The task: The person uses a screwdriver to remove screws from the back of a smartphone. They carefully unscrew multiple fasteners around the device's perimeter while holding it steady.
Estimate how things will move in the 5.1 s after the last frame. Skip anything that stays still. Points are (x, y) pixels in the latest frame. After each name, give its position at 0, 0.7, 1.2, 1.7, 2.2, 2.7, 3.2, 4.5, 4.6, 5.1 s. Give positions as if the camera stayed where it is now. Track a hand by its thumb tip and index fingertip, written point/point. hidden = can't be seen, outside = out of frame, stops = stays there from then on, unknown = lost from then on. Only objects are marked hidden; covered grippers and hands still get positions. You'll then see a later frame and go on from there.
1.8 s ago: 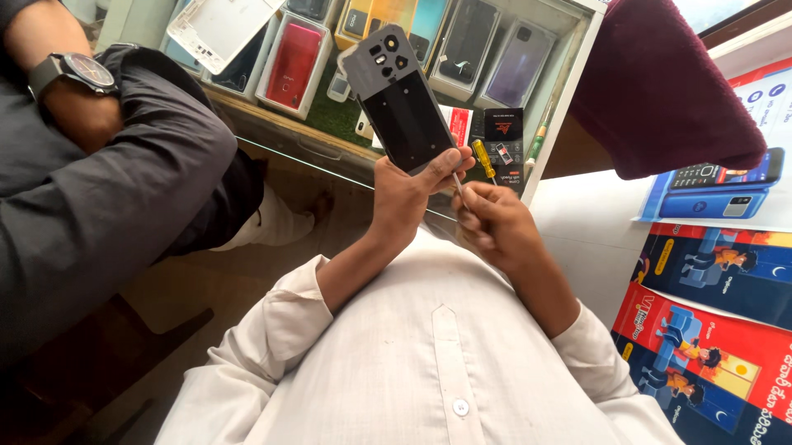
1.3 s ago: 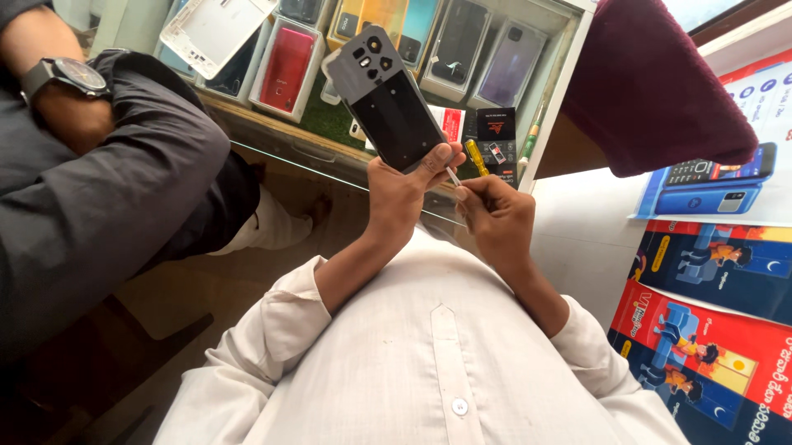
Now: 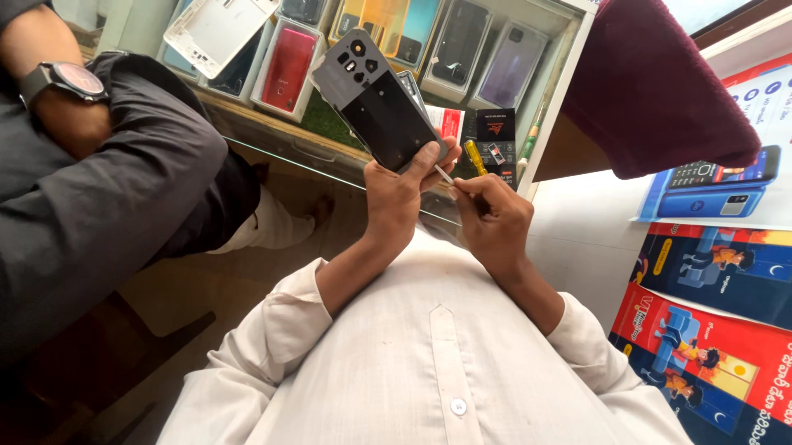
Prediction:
right hand: (453, 189)/(460, 185) (454, 193)/(459, 190) (448, 196)/(459, 187) (454, 190)/(447, 193) (452, 190)/(443, 197) (452, 190)/(456, 189) (445, 196)/(450, 189) (456, 187)/(442, 206) (447, 193)/(438, 199) (458, 187)/(444, 198)

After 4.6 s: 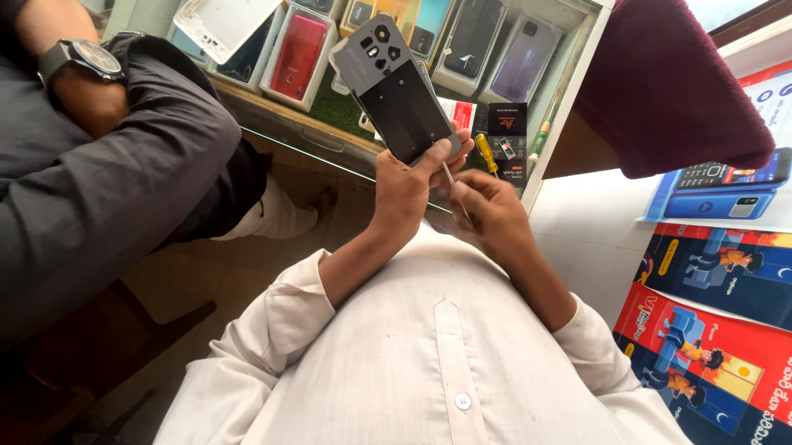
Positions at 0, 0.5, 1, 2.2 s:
right hand: (456, 187)/(447, 193) (467, 181)/(452, 191) (462, 183)/(465, 182) (455, 186)/(467, 182)

